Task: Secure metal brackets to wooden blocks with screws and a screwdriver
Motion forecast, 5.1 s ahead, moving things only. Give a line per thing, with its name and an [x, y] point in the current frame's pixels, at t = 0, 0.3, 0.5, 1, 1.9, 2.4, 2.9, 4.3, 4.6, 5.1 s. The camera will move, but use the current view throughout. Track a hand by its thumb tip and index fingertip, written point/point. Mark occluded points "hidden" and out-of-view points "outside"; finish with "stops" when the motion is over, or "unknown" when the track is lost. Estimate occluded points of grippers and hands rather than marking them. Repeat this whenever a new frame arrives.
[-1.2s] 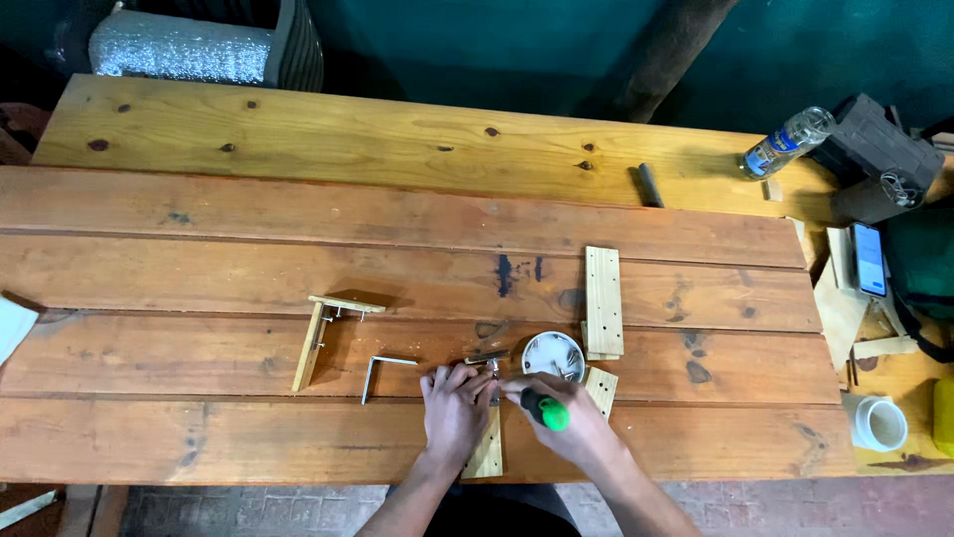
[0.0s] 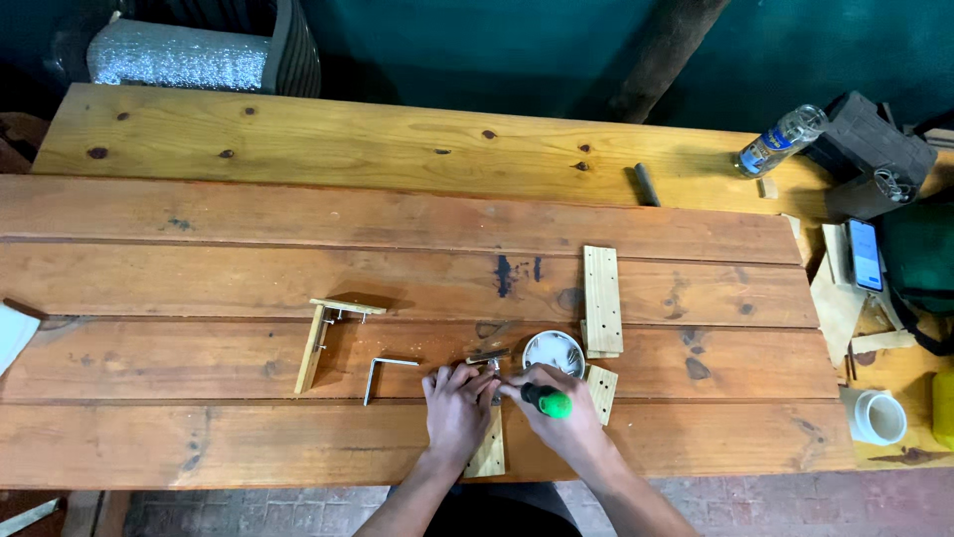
green and black screwdriver: [532, 395] [533, 390] [531, 388] [527, 384] [546, 368] [517, 367] [511, 356] stops
L-shaped wooden assembly with metal bracket: [492, 412] [492, 411] [492, 411] [490, 412] [492, 411] [494, 409] [494, 409] [483, 378] [440, 368] [359, 340]
left hand: [496, 382]/[494, 369] [495, 381]/[495, 370] [494, 381]/[495, 372] [496, 380]/[495, 373] [495, 381]/[494, 373] [497, 379]/[492, 373] [495, 377]/[494, 376] [454, 392]/[448, 388] [408, 411]/[405, 402] [327, 375]/[328, 369]
right hand: [503, 390]/[509, 388] [501, 388]/[520, 388] [499, 383]/[525, 392] [503, 385]/[503, 381] [516, 379]/[512, 372] [519, 405]/[530, 413] [513, 398]/[519, 391] [491, 392]/[498, 381] [452, 376]/[455, 367] [376, 339]/[369, 331]

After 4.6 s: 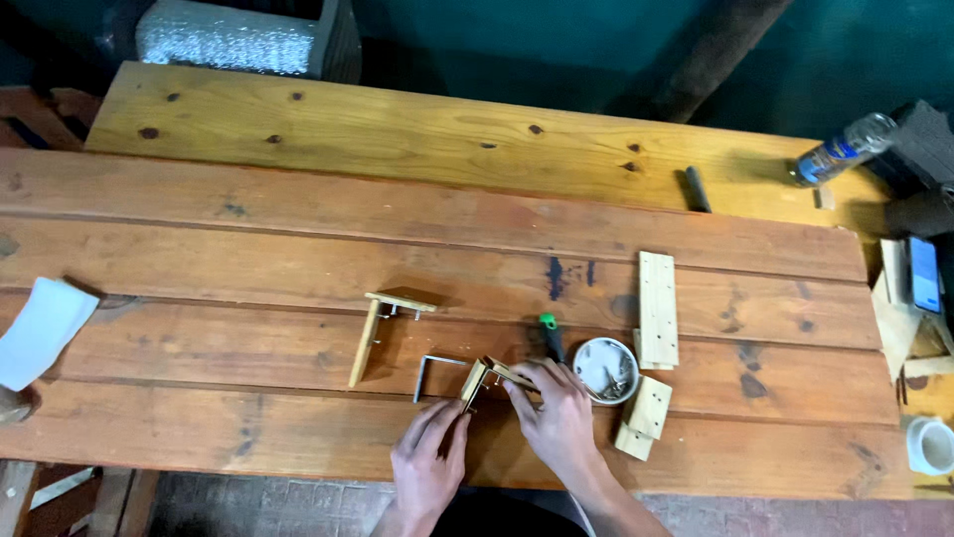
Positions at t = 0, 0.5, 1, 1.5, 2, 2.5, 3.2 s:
L-shaped wooden assembly with metal bracket: [493, 371] [411, 337] [399, 331] [410, 333] stops
long wooden board with holes: [657, 307] [657, 307] [657, 307] [657, 307] [664, 306] [641, 317] [552, 460]
left hand: [465, 415]/[463, 406] [383, 373]/[385, 367] [378, 375]/[379, 359] [526, 389]/[529, 366] [656, 367]/[652, 338] [626, 371]/[621, 346] [530, 446]/[522, 418]
right hand: [508, 381]/[511, 372] [430, 338]/[423, 329] [421, 347]/[422, 331] [551, 376]/[552, 362] [673, 367]/[682, 349] [651, 384]/[665, 367] [568, 404]/[555, 401]

